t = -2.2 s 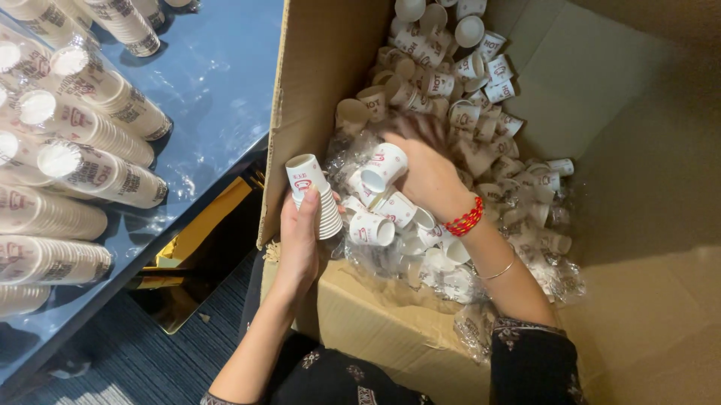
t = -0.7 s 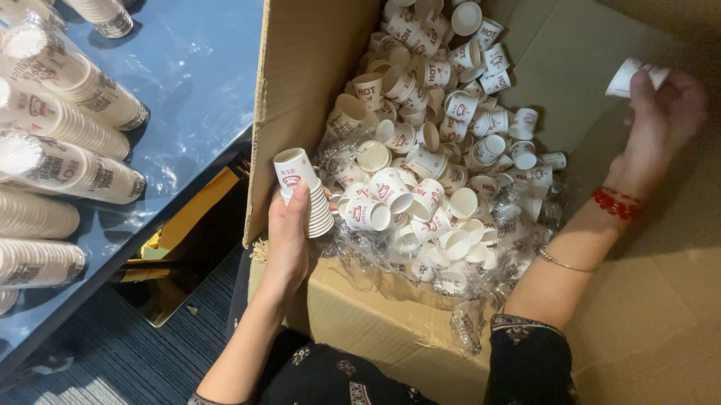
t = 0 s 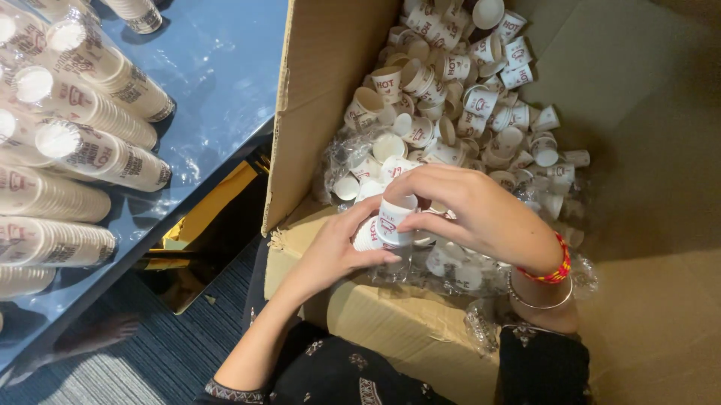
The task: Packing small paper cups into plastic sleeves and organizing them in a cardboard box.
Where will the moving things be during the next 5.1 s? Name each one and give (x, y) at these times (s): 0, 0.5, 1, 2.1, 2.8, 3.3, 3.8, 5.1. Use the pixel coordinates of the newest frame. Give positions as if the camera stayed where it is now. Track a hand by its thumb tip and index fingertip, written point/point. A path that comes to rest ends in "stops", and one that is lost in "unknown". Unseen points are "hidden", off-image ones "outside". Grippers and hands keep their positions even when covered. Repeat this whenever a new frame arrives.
tall stack of paper cups: (371, 234) (349, 204) (354, 205) (361, 215) (364, 208) (367, 209) (359, 217) (362, 216)
white paper cup: hidden hidden (490, 125) (398, 183) hidden hidden hidden hidden
nested white paper cups: hidden hidden hidden hidden hidden (432, 139) (395, 178) hidden
left hand: (395, 259)/(389, 198) (359, 201)/(364, 183) (363, 201)/(367, 191) (379, 221)/(375, 195) (374, 216)/(371, 191) (376, 220)/(373, 189) (377, 223)/(372, 189) (379, 226)/(373, 186)
right hand: (401, 228)/(391, 193) (444, 206)/(419, 167) (497, 141)/(495, 113) (411, 189)/(403, 155) (432, 167)/(434, 125) (441, 152)/(434, 116) (409, 189)/(397, 153) (400, 198)/(396, 162)

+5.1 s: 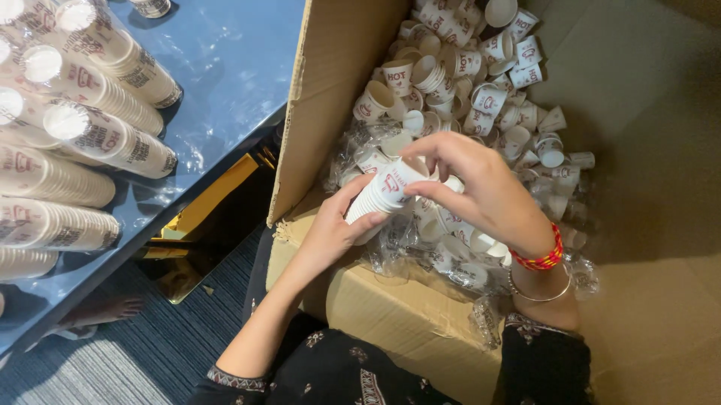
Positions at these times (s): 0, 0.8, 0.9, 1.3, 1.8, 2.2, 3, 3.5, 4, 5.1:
tall stack of paper cups: (371, 206) (153, 123) (170, 112) (146, 101) (160, 104) (163, 95) (163, 95) (163, 95) (163, 95) (168, 87)
short stack of paper cups: hidden hidden hidden hidden hidden hidden (481, 96) (481, 108) (445, 129) (139, 57)
left hand: (385, 218)/(380, 178) (197, 130)/(157, 107) (212, 118)/(169, 100) (198, 116)/(141, 102) (221, 99)/(134, 93) (232, 132)/(145, 117) (326, 224)/(331, 213) (364, 229)/(370, 213) (369, 215)/(364, 199) (166, 58)/(106, 20)
right hand: (410, 189)/(407, 153) (517, 135)/(517, 101) (517, 139)/(519, 103) (523, 135)/(528, 98) (512, 142)/(521, 99) (465, 136)/(468, 96) (466, 120)/(485, 73) (460, 123)/(488, 82) (439, 150)/(453, 99) (513, 126)/(573, 68)

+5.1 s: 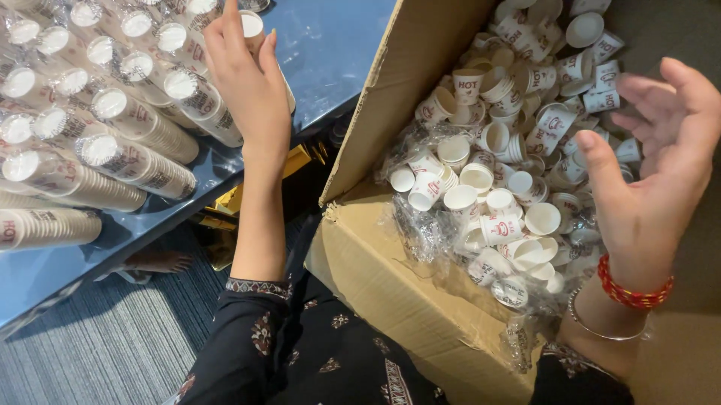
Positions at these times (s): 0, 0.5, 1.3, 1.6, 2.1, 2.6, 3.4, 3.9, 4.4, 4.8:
tall stack of paper cups: (266, 62) (264, 72) (264, 72) (264, 72) (264, 69) (266, 74) (389, 237) (406, 241) stops
clear plastic sleeve: hidden hidden (465, 183) (488, 194) (545, 215) (522, 220) (510, 262) (542, 243) (514, 180) (512, 175)
left hand: (270, 37)/outside (411, 155)/(428, 124) (447, 172)/(440, 150) (376, 135)/(356, 106) (298, 103)/(226, 69) (299, 107)/(249, 71) (388, 265)/(383, 210) (388, 274)/(397, 220) stops
right hand: (585, 144)/(663, 93) (582, 143)/(656, 93) (489, 175)/(525, 120) (527, 163)/(543, 167) (619, 169)/(622, 162) (616, 176)/(618, 169) (576, 163)/(578, 161) (478, 251)/(469, 224) (441, 219)/(428, 200) (457, 221)/(443, 196)

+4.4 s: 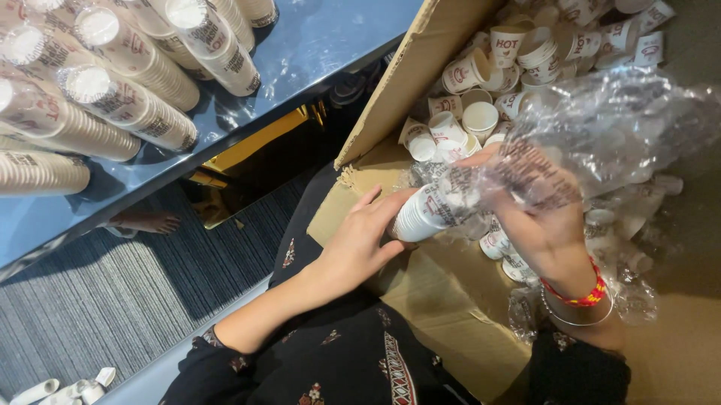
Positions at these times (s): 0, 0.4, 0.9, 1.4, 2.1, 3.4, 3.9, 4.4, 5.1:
tall stack of paper cups: (434, 210) (430, 212) (432, 212) (433, 210) (441, 207) (447, 139) (553, 162) (529, 141) (562, 183)
clear plastic sleeve: (569, 152) (562, 147) (512, 121) (511, 123) (468, 141) (447, 139) (549, 158) (542, 147) (569, 181)
left hand: (405, 247)/(419, 191) (406, 246)/(417, 194) (431, 266)/(399, 177) (427, 254)/(404, 191) (411, 228)/(394, 225) (423, 196)/(407, 186) (529, 158)/(497, 163) (593, 179)/(568, 173) (528, 224)/(558, 136)
right hand: (479, 191)/(467, 169) (492, 194)/(480, 167) (478, 198)/(454, 172) (476, 199)/(459, 173) (467, 204)/(444, 170) (448, 203)/(442, 160) (578, 185)/(624, 130) (521, 203)/(528, 167) (600, 191)/(611, 168)

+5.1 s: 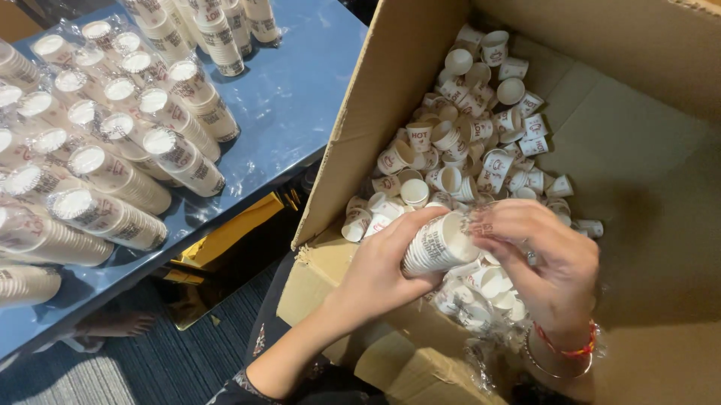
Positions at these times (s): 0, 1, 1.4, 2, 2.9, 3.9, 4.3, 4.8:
tall stack of paper cups: (439, 244) (402, 254) (419, 259) (332, 215) (233, 118) stops
clear plastic sleeve: (445, 242) (402, 254) (419, 259) (325, 211) (233, 118) stops
left hand: (441, 278)/(441, 206) (420, 292)/(416, 205) (300, 308)/(386, 178) (353, 224)/(358, 200) (282, 176)/(224, 160) (358, 216)/(362, 203) (390, 223)/(400, 218) (386, 225)/(391, 221)
right hand: (479, 245)/(478, 228) (422, 255)/(422, 231) (459, 238)/(451, 223) (384, 251)/(379, 235) (419, 247)/(434, 235) (514, 149)/(527, 131) (484, 176)/(494, 163) (553, 172)/(594, 100)

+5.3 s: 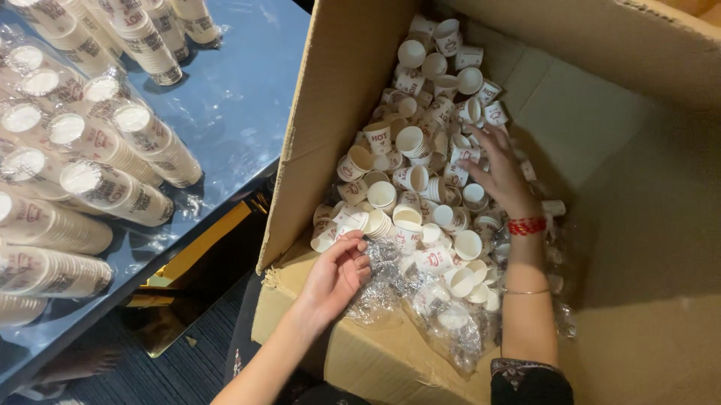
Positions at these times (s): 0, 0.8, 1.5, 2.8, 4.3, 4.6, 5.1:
few nested paper cups: hidden hidden (484, 145) (339, 231) (342, 233) (342, 235) (336, 237)
left hand: (353, 241)/(358, 236) (352, 241)/(356, 236) (349, 241)/(353, 236) (341, 235)/(347, 231) (341, 235)/(336, 210) (349, 238)/(333, 208) (330, 229)/(338, 221)
right hand: (459, 161)/(467, 129) (459, 167)/(467, 163) (466, 161)/(477, 130) (350, 237)/(354, 233) (362, 245)/(350, 236) (375, 222)/(385, 209) (405, 219)/(405, 207)

